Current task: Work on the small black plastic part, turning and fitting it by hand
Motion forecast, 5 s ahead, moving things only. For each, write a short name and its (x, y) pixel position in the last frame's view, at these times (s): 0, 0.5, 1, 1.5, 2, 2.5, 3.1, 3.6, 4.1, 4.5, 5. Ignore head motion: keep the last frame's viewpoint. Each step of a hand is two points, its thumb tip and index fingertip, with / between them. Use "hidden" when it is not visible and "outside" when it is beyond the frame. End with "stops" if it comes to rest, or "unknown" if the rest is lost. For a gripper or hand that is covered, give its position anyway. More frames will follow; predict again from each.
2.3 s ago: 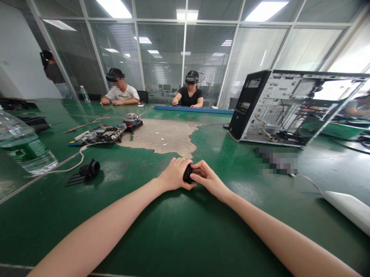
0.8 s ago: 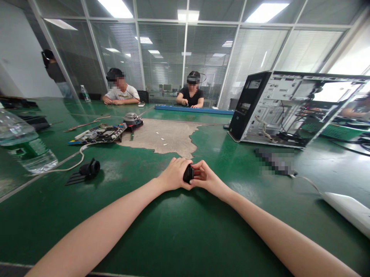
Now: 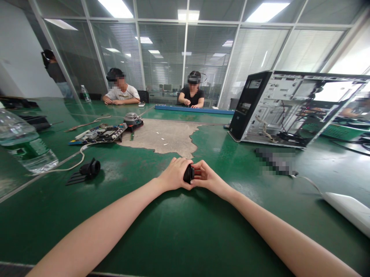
right hand: (192, 184)/(194, 170) (191, 180)/(194, 169) (192, 176)/(193, 168) (192, 176)/(195, 171) (192, 181)/(195, 171) (192, 178)/(194, 169) (192, 179)/(194, 169) (193, 174)/(193, 167) (192, 176)/(194, 168) (193, 175)/(195, 170) (192, 179)/(196, 171)

